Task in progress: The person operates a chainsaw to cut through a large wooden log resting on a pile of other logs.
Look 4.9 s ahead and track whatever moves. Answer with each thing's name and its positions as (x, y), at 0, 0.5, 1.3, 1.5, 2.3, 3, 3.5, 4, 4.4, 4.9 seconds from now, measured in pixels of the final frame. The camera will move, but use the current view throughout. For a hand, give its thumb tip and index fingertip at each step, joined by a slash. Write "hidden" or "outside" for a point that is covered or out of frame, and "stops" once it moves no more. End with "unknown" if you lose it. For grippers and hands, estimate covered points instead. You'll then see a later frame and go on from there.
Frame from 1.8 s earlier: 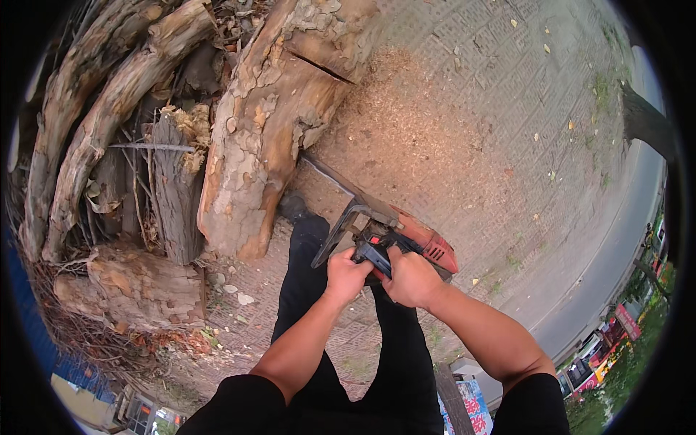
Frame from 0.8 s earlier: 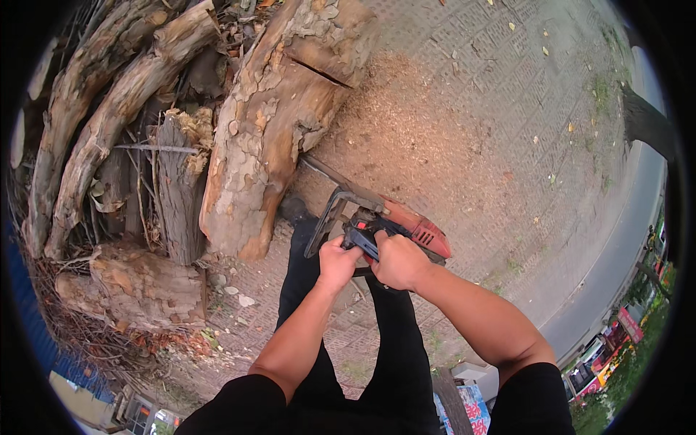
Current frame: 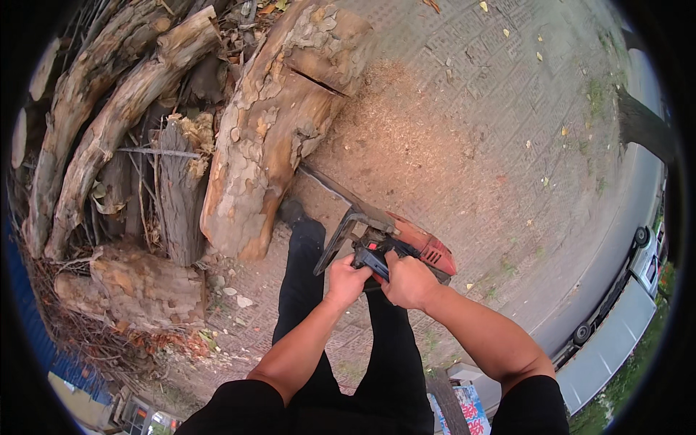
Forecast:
red and black chainsaw: (381, 235) (378, 232) (369, 224) (370, 231) (353, 221) (348, 220) (347, 223) (349, 219) stops
left hand: (369, 264)/(369, 262) (366, 261)/(367, 258) (358, 255)/(358, 252) (359, 262)/(359, 258) (336, 243)/(336, 240) (331, 241)/(332, 237) (321, 241)/(321, 238) (313, 236)/(317, 231) (318, 235)/(322, 232) (321, 231)/(321, 232)
right hand: (387, 280)/(395, 266) (383, 274)/(390, 260) (374, 269)/(382, 255) (372, 277)/(381, 263) (345, 258)/(353, 245) (342, 255)/(347, 242) (334, 256)/(339, 243) (330, 253)/(334, 239) (331, 249)/(337, 236) (334, 244)/(338, 234)

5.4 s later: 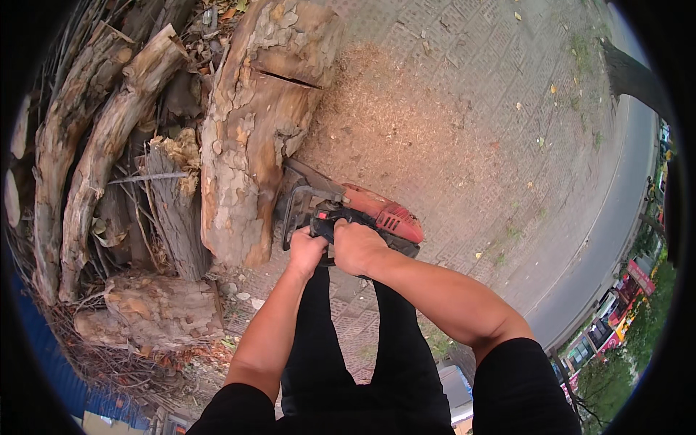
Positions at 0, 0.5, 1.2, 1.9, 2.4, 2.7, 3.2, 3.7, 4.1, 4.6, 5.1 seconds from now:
red and black chainsaw: (346, 213) (345, 215) (341, 204) (341, 204) (340, 203) (345, 204) (350, 217) (355, 228) stops
left hand: (329, 235)/(328, 236) (327, 236)/(325, 238) (319, 229)/(320, 228) (322, 225)/(323, 224) (323, 224)/(324, 224) (327, 224)/(328, 225) (333, 237)/(334, 235) (341, 253)/(341, 251) (341, 254)/(341, 252) stops
right hand: (346, 248)/(347, 235) (339, 248)/(343, 234) (333, 239)/(336, 227) (338, 234)/(340, 222) (339, 232)/(341, 219) (343, 232)/(344, 220) (350, 250)/(351, 237) (359, 269)/(361, 251) (355, 271)/(362, 254) (364, 273)/(364, 257) (362, 274)/(368, 257)

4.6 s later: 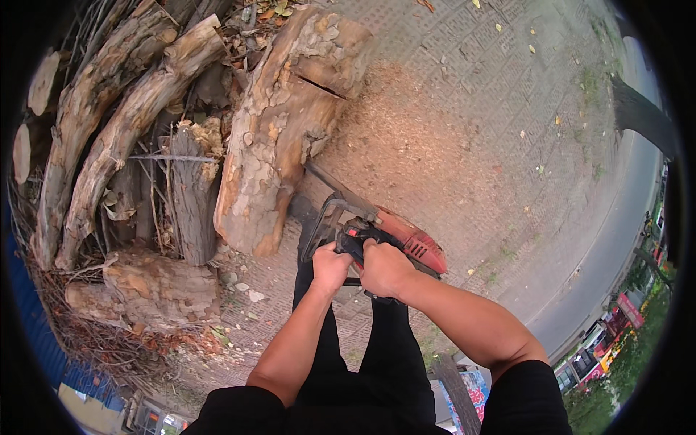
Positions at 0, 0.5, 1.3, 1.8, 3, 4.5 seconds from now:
red and black chainsaw: (369, 229) (371, 228) (362, 220) (361, 217) (368, 234) (372, 231)

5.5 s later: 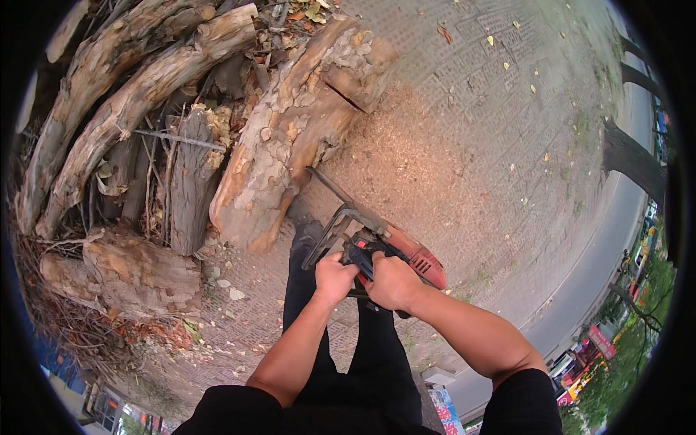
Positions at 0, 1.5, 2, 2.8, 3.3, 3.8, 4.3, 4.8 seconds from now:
red and black chainsaw: (372, 239) (359, 228) (360, 229) (357, 234) (355, 228) (348, 222) (340, 210) (357, 222)
left hand: (353, 267)/(354, 265) (340, 249)/(338, 251) (344, 253)/(340, 255) (337, 254)/(334, 255) (336, 248)/(334, 248) (323, 233)/(322, 234) (317, 220)/(315, 222) (327, 241)/(328, 241)
right hand: (374, 281)/(382, 267) (360, 268)/(364, 253) (354, 269)/(365, 255) (349, 271)/(358, 258) (341, 261)/(359, 253) (322, 229)/(345, 240) (320, 222)/(337, 226) (355, 251)/(355, 239)

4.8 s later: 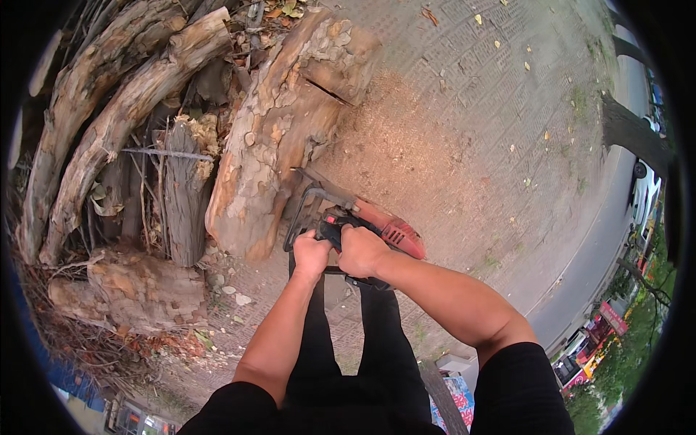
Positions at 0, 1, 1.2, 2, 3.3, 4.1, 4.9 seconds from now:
red and black chainsaw: (351, 222) (346, 221) (345, 214) (340, 212) (340, 209) (351, 227) (362, 242)
left hand: (323, 243)/(324, 242) (326, 239)/(325, 238) (323, 232)/(324, 232) (318, 228)/(320, 226) (314, 227)/(316, 227) (330, 248)/(328, 249) (346, 265)/(344, 264)
right hand: (350, 253)/(351, 240) (342, 249)/(346, 237) (340, 243)/(345, 232) (335, 237)/(339, 225) (334, 235)/(339, 226) (346, 264)/(356, 249) (365, 284)/(372, 267)

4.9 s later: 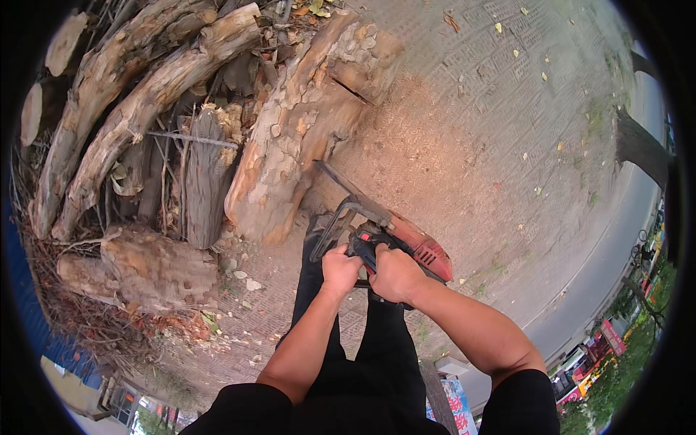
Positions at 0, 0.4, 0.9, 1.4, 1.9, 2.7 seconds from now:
red and black chainsaw: (377, 233) (379, 234) (375, 230) (369, 225) (371, 226) (359, 214)
left hand: (360, 255)/(359, 253) (361, 257)/(357, 259) (357, 253)/(357, 252) (352, 245)/(351, 244) (356, 247)/(354, 246) (344, 230)/(343, 229)
right hand: (378, 272)/(385, 257) (377, 278)/(386, 262) (378, 271)/(383, 254) (364, 263)/(376, 248) (368, 265)/(381, 251) (356, 247)/(364, 234)

